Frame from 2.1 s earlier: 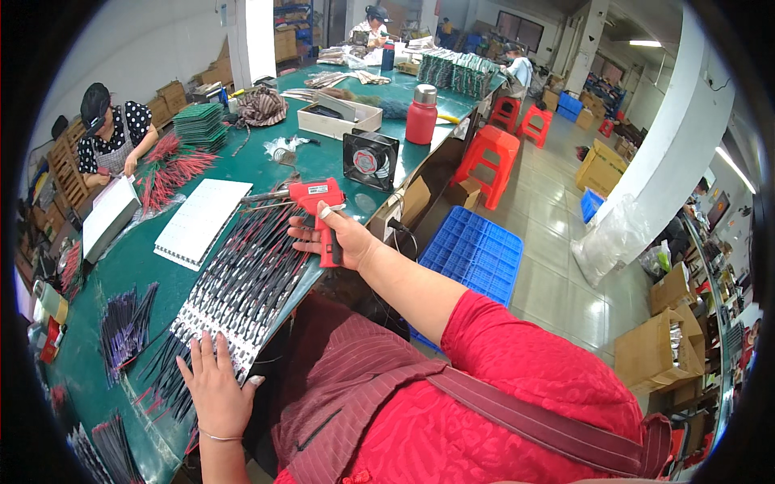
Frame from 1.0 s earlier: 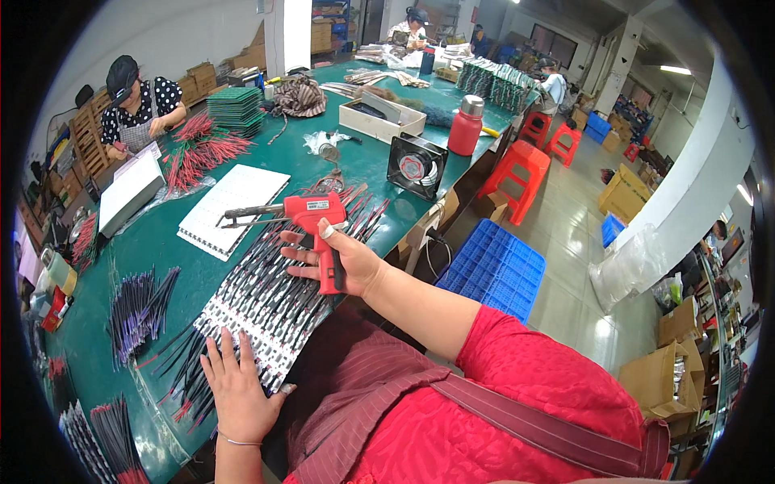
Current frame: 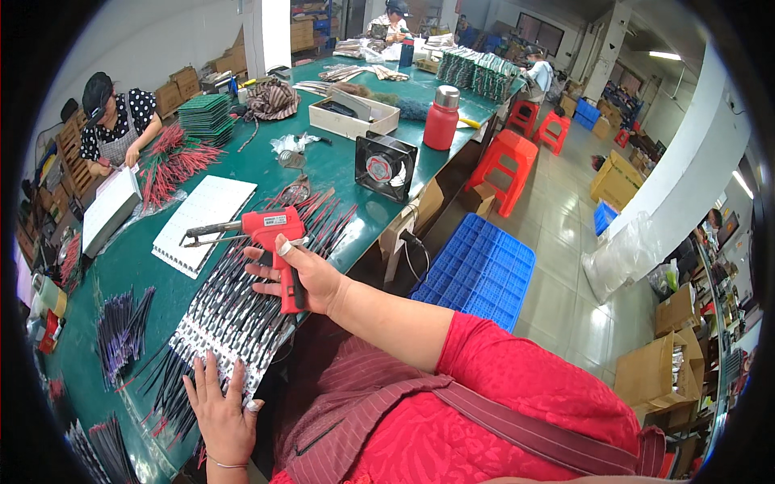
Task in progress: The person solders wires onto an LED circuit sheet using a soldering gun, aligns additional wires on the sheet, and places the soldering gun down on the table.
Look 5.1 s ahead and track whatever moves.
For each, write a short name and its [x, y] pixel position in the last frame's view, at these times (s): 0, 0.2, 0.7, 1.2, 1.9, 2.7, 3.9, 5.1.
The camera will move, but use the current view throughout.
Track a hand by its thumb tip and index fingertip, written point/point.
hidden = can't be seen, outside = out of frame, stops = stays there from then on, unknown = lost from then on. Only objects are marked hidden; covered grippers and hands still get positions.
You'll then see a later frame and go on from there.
red soldering gun: [274, 229] [275, 228] [279, 227] [276, 229] [285, 225] [282, 224] [294, 222] [298, 208]
left hand: [260, 399]/[232, 364] [257, 404]/[243, 370] [263, 400]/[227, 356] [263, 392]/[220, 351] [263, 412]/[203, 362] [234, 383]/[180, 337] [211, 357]/[176, 321] [208, 368]/[175, 329]
right hand: [280, 235]/[256, 237] [280, 234]/[258, 236] [286, 234]/[262, 233] [285, 235]/[261, 235] [293, 229]/[267, 229] [290, 224]/[266, 227] [297, 219]/[275, 216] [311, 213]/[286, 218]

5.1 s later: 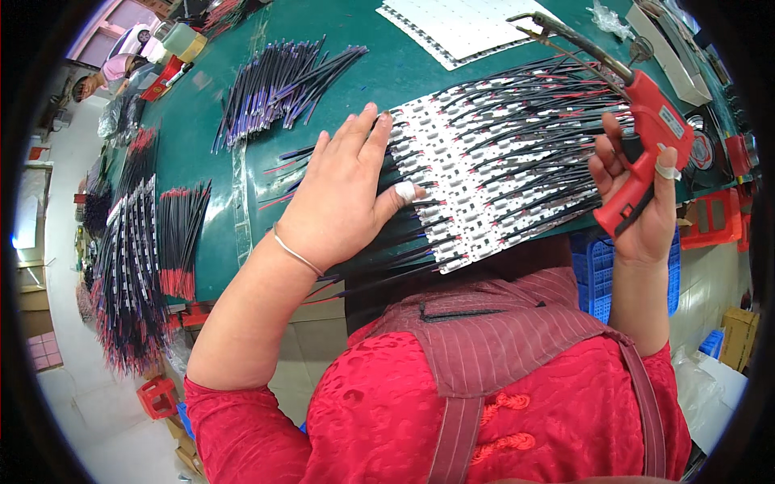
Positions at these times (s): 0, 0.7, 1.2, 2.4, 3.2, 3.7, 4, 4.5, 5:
red soldering gun: [658, 125] [653, 145] hidden [653, 155] [676, 180] [697, 181] [686, 155] [653, 124] [663, 140]
small bunch of purple-tipped black wires: [322, 81] [341, 60] [312, 58] [330, 43] [353, 73] [342, 97] stops
left hand: [400, 191]/[383, 117] [331, 64]/[331, 65] [301, 89]/[304, 79] [306, 58]/[303, 47] [349, 89]/[325, 70] [405, 136]/[398, 77] [429, 229]/[424, 146] [364, 262]/[346, 181] [363, 343]/[388, 279]
right hand: [675, 152]/[626, 110] [669, 174]/[622, 135] unknown

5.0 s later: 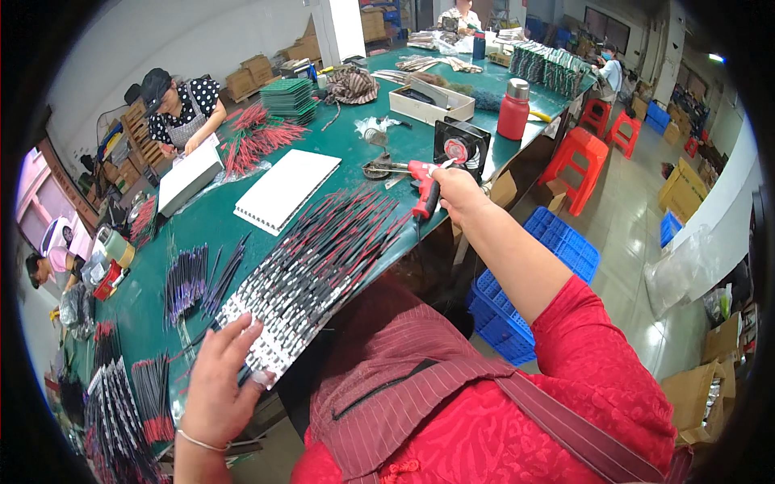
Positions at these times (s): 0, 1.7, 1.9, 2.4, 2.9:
small black handheld device: hidden [416, 103] [422, 103] [408, 78] hidden
left hand: [263, 379]/[252, 329] [304, 332]/[308, 300] [310, 333]/[313, 298] [305, 347]/[309, 315] [304, 323]/[310, 288]
right hand: [428, 167]/[424, 172] [426, 113]/[426, 110] [432, 117]/[434, 113] [413, 83]/[415, 78] [599, 97]/[607, 103]

